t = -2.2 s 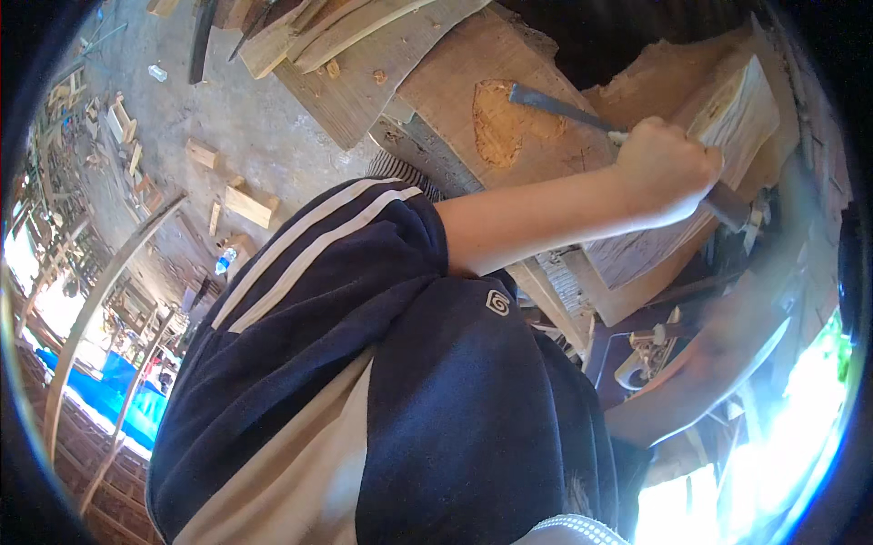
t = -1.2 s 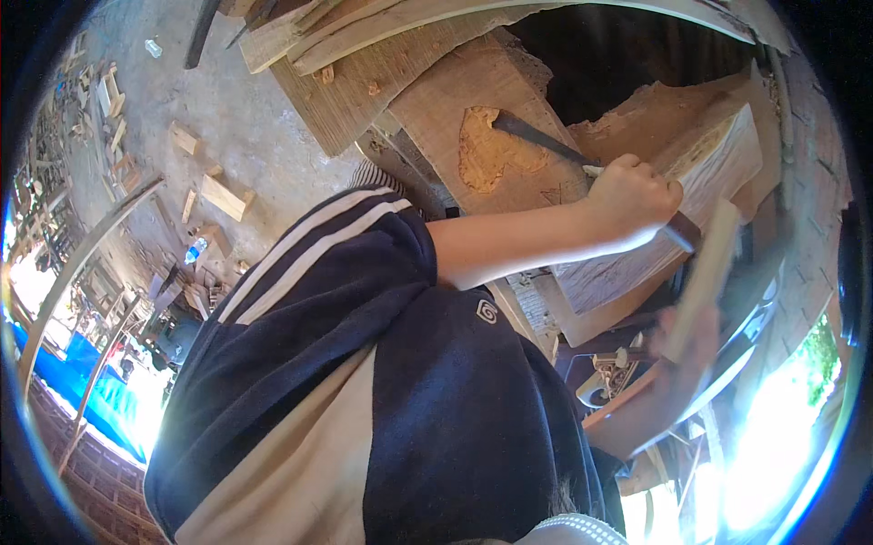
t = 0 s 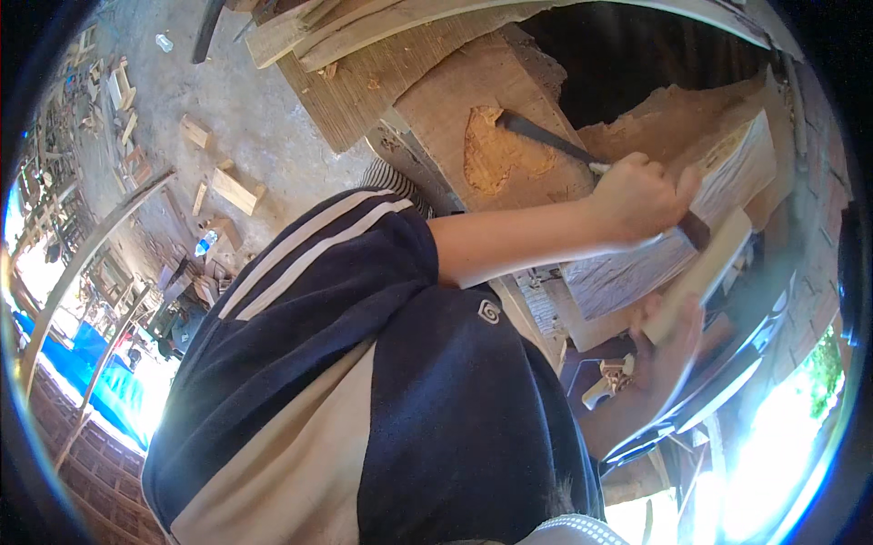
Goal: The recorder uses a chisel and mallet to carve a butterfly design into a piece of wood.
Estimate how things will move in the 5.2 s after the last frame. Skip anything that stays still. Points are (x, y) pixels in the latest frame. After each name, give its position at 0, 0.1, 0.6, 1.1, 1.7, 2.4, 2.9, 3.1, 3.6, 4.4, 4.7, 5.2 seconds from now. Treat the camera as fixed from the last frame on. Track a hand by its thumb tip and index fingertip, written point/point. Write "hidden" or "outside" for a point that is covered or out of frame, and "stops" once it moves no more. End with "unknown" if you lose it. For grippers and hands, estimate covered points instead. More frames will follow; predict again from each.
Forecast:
wide chisel with dark wooden handle: (602, 170) (602, 171) (541, 119) (448, 100) (422, 95) (596, 187) (586, 194) (570, 202) (559, 196) (547, 206) (544, 202) (550, 197)
pale wooden block mallet: (698, 275) (710, 297) (663, 313) (636, 326) (617, 328) (633, 345) (646, 344) (644, 346) (662, 468) (633, 404) (628, 401) (612, 400)
left hand: (666, 201)/(672, 188) (667, 202)/(674, 187) (606, 181)/(582, 133) (522, 132)/(474, 94) (496, 123)/(465, 93) (653, 267)/(656, 246) (635, 273)/(643, 256) (610, 280)/(622, 268) (584, 271)/(603, 257) (564, 273)/(585, 266) (561, 272)/(585, 264) (568, 266)/(591, 254)
right hand: (680, 308)/(686, 296) (699, 322)/(698, 312) (660, 337)/(640, 321) (634, 346)/(616, 332) (614, 345)/(598, 334) (623, 368)/(621, 352) (634, 368)/(635, 351) (632, 368)/(630, 351) (650, 452)/(660, 430) (606, 403)/(616, 381) (600, 417)/(609, 384) (598, 412)/(599, 380)

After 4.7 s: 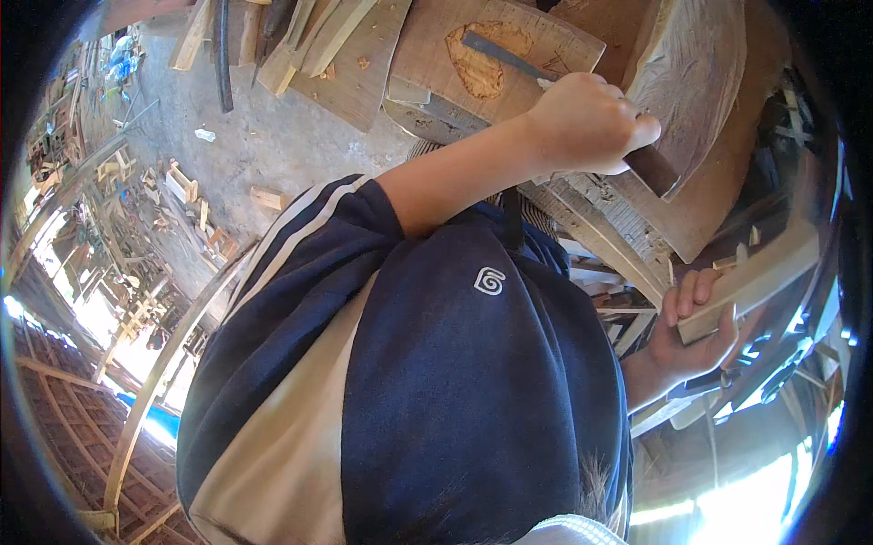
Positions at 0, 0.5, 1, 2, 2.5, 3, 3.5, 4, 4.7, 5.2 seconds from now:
wide chisel with dark wooden handle: (557, 91) (562, 86) (560, 87) (558, 86) (557, 84) (553, 84) (551, 81) (569, 31) (445, 28) (442, 30)
pale wooden block mallet: (749, 282) (732, 296) (688, 211) (692, 211) (779, 333) (688, 189) (761, 259) (784, 261) (771, 186) (746, 216)
left hand: (615, 157)/(631, 135) (620, 151)/(634, 125) (624, 144)/(628, 125) (620, 146)/(634, 126) (622, 145)/(635, 126) (609, 149)/(629, 128) (618, 140)/(632, 122) (660, 55)/(653, 40) (522, 11)/outside (499, 24)/(465, 4)
right hand: (724, 315)/(721, 270) (722, 317)/(711, 276) (672, 234)/(668, 235) (685, 231)/(674, 226) (767, 325)/(759, 301) (669, 218)/(665, 211) (694, 233)/(710, 221) (762, 274)/(759, 255) (753, 212)/(751, 198) (734, 230)/(731, 217)

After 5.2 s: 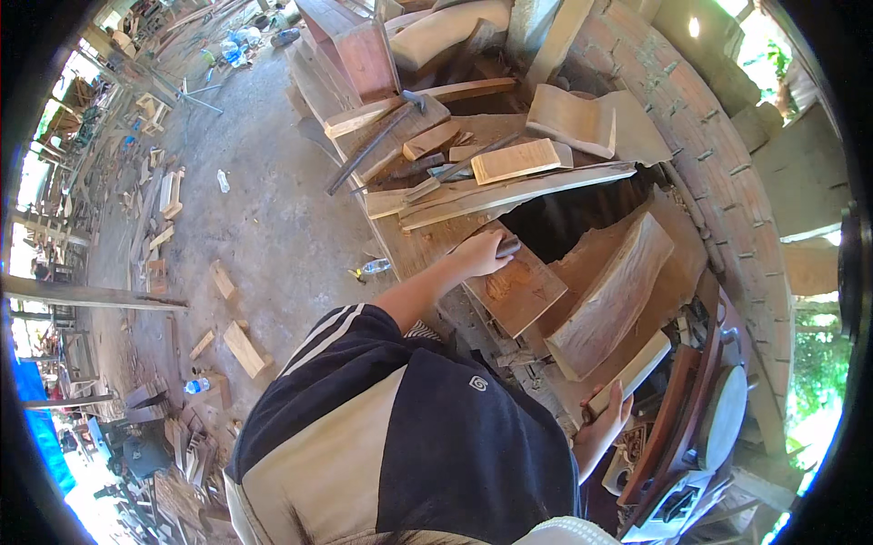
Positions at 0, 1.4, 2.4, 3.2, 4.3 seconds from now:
wide chisel with dark wooden handle: (480, 252) (480, 249) (479, 246) (545, 283) (443, 236)
pale wooden block mallet: (629, 375) (618, 361) (619, 377) (626, 366) (608, 328)
left hand: (513, 264)/(500, 243) (523, 259)/(517, 240) (495, 263)/(503, 237) (602, 294)/(592, 275) (487, 227)/(496, 214)
right hand: (621, 381)/(620, 380) (607, 373)/(607, 369) (608, 387)/(607, 387) (615, 375)/(616, 372) (598, 336)/(600, 336)

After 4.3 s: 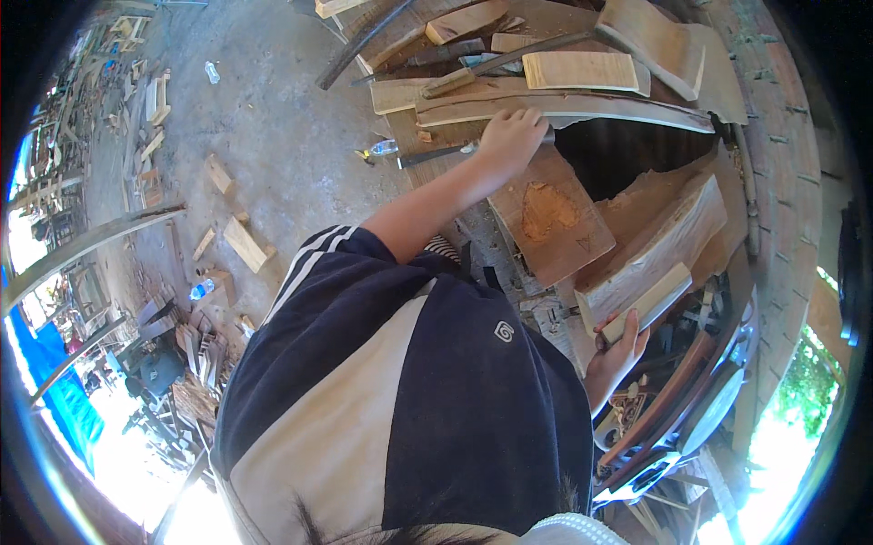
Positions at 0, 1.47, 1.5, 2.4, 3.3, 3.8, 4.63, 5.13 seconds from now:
pale wooden block mallet: (647, 304) (628, 321) (629, 321) (632, 304) (650, 264) (639, 273) (685, 32) (653, 59)
narrow chisel with dark wooden handle: (416, 61) (548, 118) (550, 119) (552, 137) (543, 127) (545, 132) (550, 118) (556, 126)
left hand: (531, 141)/(545, 126) (567, 81)/(556, 74) (570, 87)/(560, 78) (580, 66)/(561, 54) (561, 68)/(547, 52) (564, 68)/(549, 53) (569, 83)/(554, 67) (580, 89)/(569, 73)
right hand: (635, 311)/(635, 306) (616, 324)/(616, 322) (616, 325)/(616, 323) (619, 310)/(620, 307) (633, 277)/(634, 278) (624, 285)/(624, 284) (596, 27)/(619, 12) unknown

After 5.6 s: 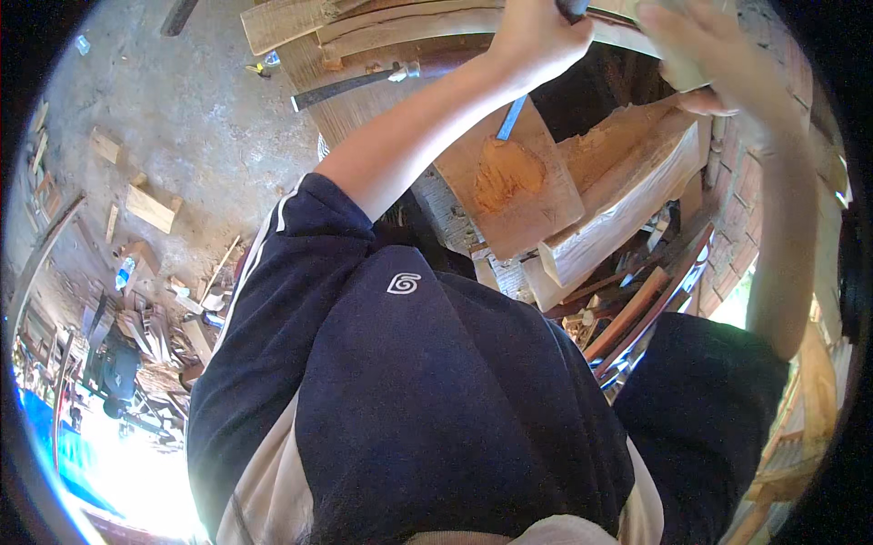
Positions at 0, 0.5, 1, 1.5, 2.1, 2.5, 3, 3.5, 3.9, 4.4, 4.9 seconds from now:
pale wooden block mallet: (671, 41) (660, 242) (592, 306) (580, 285) (584, 304) (577, 311) (574, 300) (572, 295) (583, 297) (595, 294) (601, 290)
narrow chisel with dark wooden handle: (537, 65) (490, 82) (537, 230) (525, 211) (515, 206) (522, 212) (437, 82) (420, 143) (557, 186) (565, 161) (572, 164)
left hand: (583, 15)/outside (579, 109)/(566, 85) (547, 293)/(560, 281) (529, 271)/(538, 257) (514, 271)/(527, 255) (527, 267)/(541, 252) (480, 104)/(451, 83) (478, 146)/(480, 116) (583, 249)/(593, 233) (605, 215)/(606, 201) (607, 215)/(608, 203)
right hand: (660, 13)/(681, 41) (660, 264)/(639, 254) (583, 323)/(566, 307) (571, 302)/(558, 286) (574, 319)/(561, 304) (569, 324)/(555, 309) (564, 313)/(551, 300) (563, 308)/(551, 296) (572, 310)/(562, 296) (585, 310)/(574, 298) (591, 307)/(581, 295)

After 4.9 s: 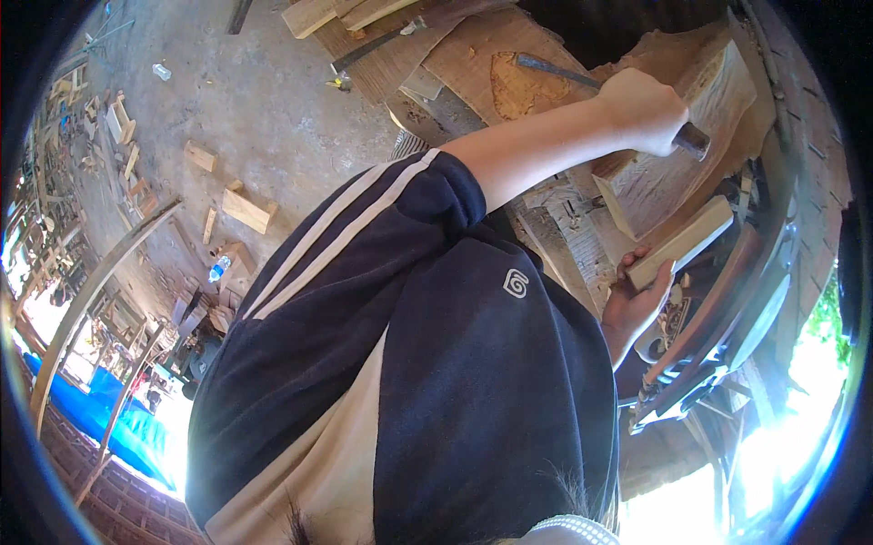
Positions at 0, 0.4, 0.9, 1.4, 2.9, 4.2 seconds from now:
pale wooden block mallet: (681, 243) (703, 238) (799, 214) (712, 155) (702, 145) (678, 152)
narrow chisel with dark wooden handle: (610, 91) (610, 74) (607, 89) (603, 88) (583, 88) (577, 88)
left hand: (664, 140)/(663, 130) (674, 115)/(670, 104) (658, 130)/(658, 124) (663, 120)/(659, 115) (629, 115)/(631, 99) (626, 114)/(626, 99)
right hand: (672, 264)/(660, 252) (703, 266)/(692, 252) (762, 227)/(760, 222) (722, 192)/(716, 192) (721, 192)/(716, 186) (711, 193)/(707, 191)

